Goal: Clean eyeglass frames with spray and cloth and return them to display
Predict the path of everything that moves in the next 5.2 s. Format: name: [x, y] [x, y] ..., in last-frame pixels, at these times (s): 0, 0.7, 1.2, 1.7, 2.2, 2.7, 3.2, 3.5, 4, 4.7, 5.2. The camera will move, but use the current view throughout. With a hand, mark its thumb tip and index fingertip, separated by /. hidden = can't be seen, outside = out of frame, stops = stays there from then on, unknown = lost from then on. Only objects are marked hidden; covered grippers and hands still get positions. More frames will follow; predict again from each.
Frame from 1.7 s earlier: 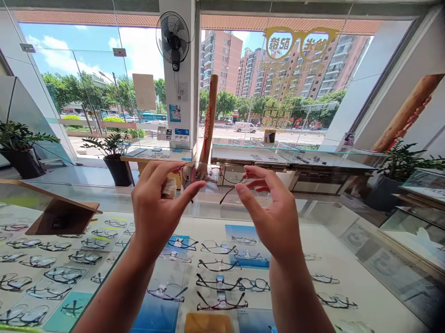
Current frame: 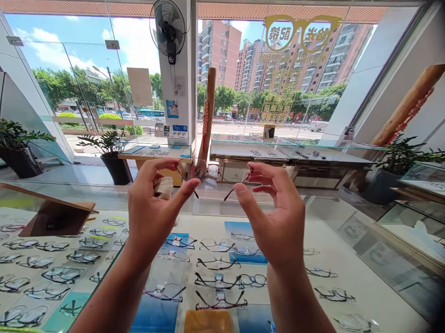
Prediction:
beige cleaning cloth: [164, 188] [163, 187] [164, 188] [164, 188] [164, 187] [167, 186] [165, 185] [164, 189] [167, 191] [173, 189] [175, 193]
left hand: [197, 178]/[178, 163] [197, 179]/[179, 164] [197, 178]/[179, 164] [197, 179]/[179, 164] [198, 180]/[180, 164] [199, 178]/[180, 163] [198, 176]/[176, 157] [197, 179]/[171, 155] [197, 176]/[172, 159] [204, 177]/[179, 157] [204, 176]/[178, 160]
right hand: [238, 184]/[247, 166] [239, 184]/[247, 169] [238, 185]/[246, 168] [238, 185]/[245, 168] [237, 185]/[245, 167] [236, 182]/[242, 163] [232, 182]/[242, 161] [245, 176]/[240, 161] [251, 174]/[245, 167] [255, 173]/[251, 170] [254, 171]/[247, 171]

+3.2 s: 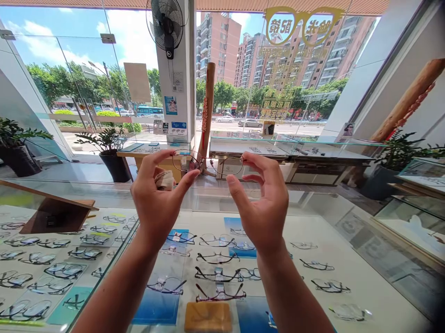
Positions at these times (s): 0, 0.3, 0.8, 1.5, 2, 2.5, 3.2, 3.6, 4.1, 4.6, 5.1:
red thin-framed eyeglasses: [208, 165] [206, 162] [208, 161] [210, 166] [211, 169] [215, 179] [214, 185] [210, 174] [204, 177] [171, 247] [168, 264]
beige cleaning cloth: [164, 180] [163, 185] [166, 187] [173, 184] [175, 188] [174, 188] [180, 187] [188, 194] [180, 197] hidden hidden
left hand: [197, 171]/[175, 152] [196, 174]/[170, 150] [197, 171]/[171, 154] [203, 172]/[178, 152] [204, 172]/[177, 155] [207, 184]/[192, 152] [211, 189]/[201, 154] [219, 187]/[209, 194] [214, 183]/[204, 186] [161, 245]/[163, 244] [161, 263]/[164, 258]
right hand: [231, 177]/[241, 156] [244, 171]/[240, 156] [251, 168]/[244, 162] [255, 167]/[250, 165] [253, 166]/[247, 166] [237, 172]/[232, 170] [217, 185]/[217, 187] [217, 178]/[216, 183] [200, 189]/[201, 189] [211, 206]/[216, 212] [245, 253]/[247, 260]

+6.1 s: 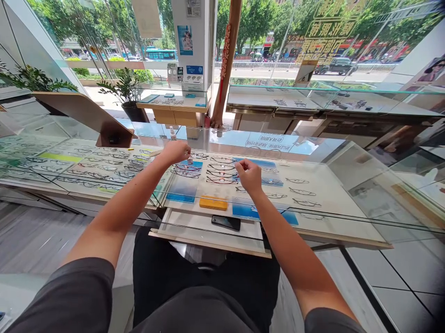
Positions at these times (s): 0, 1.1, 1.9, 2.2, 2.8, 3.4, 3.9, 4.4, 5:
red thin-framed eyeglasses: [186, 166] [218, 168] [219, 170] stops
left hand: [188, 156]/[187, 156] [219, 167]/[214, 172] [220, 170]/[215, 175] [222, 171]/[216, 177] [224, 173]/[216, 179] [222, 174]/[215, 178] stops
right hand: [236, 164]/[238, 170] [232, 166]/[230, 175] [226, 181]/[231, 170] [224, 175]/[230, 174] [229, 174]/[229, 175] [225, 176]/[227, 173] [224, 176]/[226, 173] [223, 177]/[225, 177] [234, 178]/[237, 180]

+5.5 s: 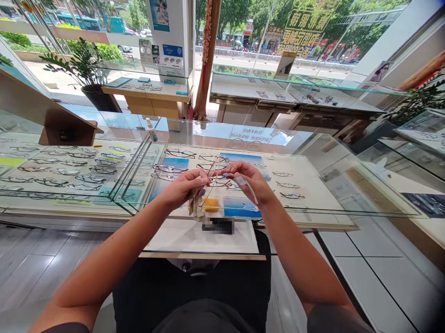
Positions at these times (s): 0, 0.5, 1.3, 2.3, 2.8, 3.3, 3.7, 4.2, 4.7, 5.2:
red thin-framed eyeglasses: [211, 179] [213, 180] [215, 180] [212, 168] [226, 171] [239, 170] [239, 168] [247, 163] [243, 157] [234, 159]
beige cleaning cloth: [197, 205] [200, 206] [201, 204] [193, 196] [199, 198] [132, 167] [128, 173] [134, 172] stops
small white spray bottle: [152, 132] [152, 132] [152, 132] [152, 132] [152, 132] [152, 132] [152, 132] [152, 132] [153, 130] [177, 152]
left hand: [210, 179]/[202, 184] [213, 185]/[207, 190] [212, 183]/[205, 188] [203, 170]/[196, 177] [215, 182]/[211, 186] [134, 140]/[141, 136] [132, 151]/[133, 137] [141, 135]/[143, 129] [160, 132]/[154, 131] [169, 132]/[180, 160]
right hand: [234, 173]/[233, 173] [245, 170]/[231, 173] [222, 182]/[227, 165] [220, 196]/[222, 197] [208, 188]/[208, 187] [217, 180]/[212, 173] [218, 179]/[213, 173] [226, 172]/[219, 169] [226, 165]/[218, 163] [225, 168]/[215, 169]

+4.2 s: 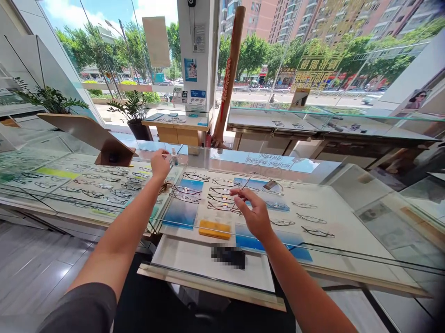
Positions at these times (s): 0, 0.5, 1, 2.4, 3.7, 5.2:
red thin-framed eyeglasses: [256, 190] [253, 184] [244, 185] [232, 200] [245, 195] [248, 192]
beige cleaning cloth: [164, 188] [164, 188] [164, 188] [164, 188] [164, 188] [224, 211]
small white spray bottle: [174, 158] [176, 156] [194, 176] [212, 211] [141, 167] [146, 172]
left hand: [166, 160]/[169, 155] [182, 157]/[177, 156] [189, 160]/[195, 183] [222, 205]/[207, 221] [148, 165]/[144, 159] [219, 216]/[222, 217]
right hand: [235, 196]/[230, 194] [237, 190]/[229, 188] [235, 193]/[226, 193] [234, 199]/[223, 201] [250, 192]/[240, 194] [253, 189]/[241, 191]

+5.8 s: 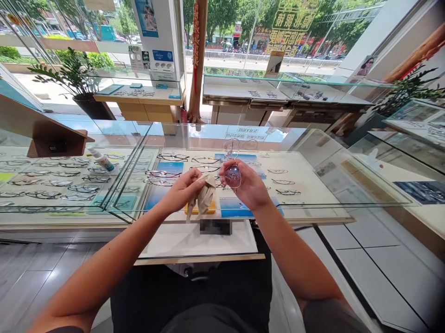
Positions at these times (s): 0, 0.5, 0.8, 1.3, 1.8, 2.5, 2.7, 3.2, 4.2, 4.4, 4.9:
red thin-framed eyeglasses: [232, 166] [227, 168] [225, 171] [218, 174] [218, 175] [217, 176] [217, 175] [212, 178] [220, 176] [219, 176] [206, 176]
beige cleaning cloth: [201, 197] [201, 186] [200, 188] [204, 194] [209, 197] [205, 194] [206, 194] [205, 192] [206, 191] [201, 184] [197, 180]
left hand: [206, 179]/[199, 184] [201, 176]/[194, 178] [201, 176]/[197, 181] [212, 186]/[192, 181] [216, 189]/[210, 199] [212, 187]/[212, 186] [207, 178]/[212, 186] [213, 181]/[210, 188] [215, 182]/[209, 192] [201, 170]/[203, 181] [201, 179]/[205, 180]
right hand: [237, 162]/[225, 166] [231, 166]/[219, 170] [228, 168]/[216, 173] [216, 177]/[207, 185] [215, 179]/[202, 175] [214, 177]/[199, 175] [214, 177]/[199, 176] [212, 178]/[196, 178] [220, 172]/[210, 175] [224, 171]/[214, 176] [205, 186]/[199, 195]

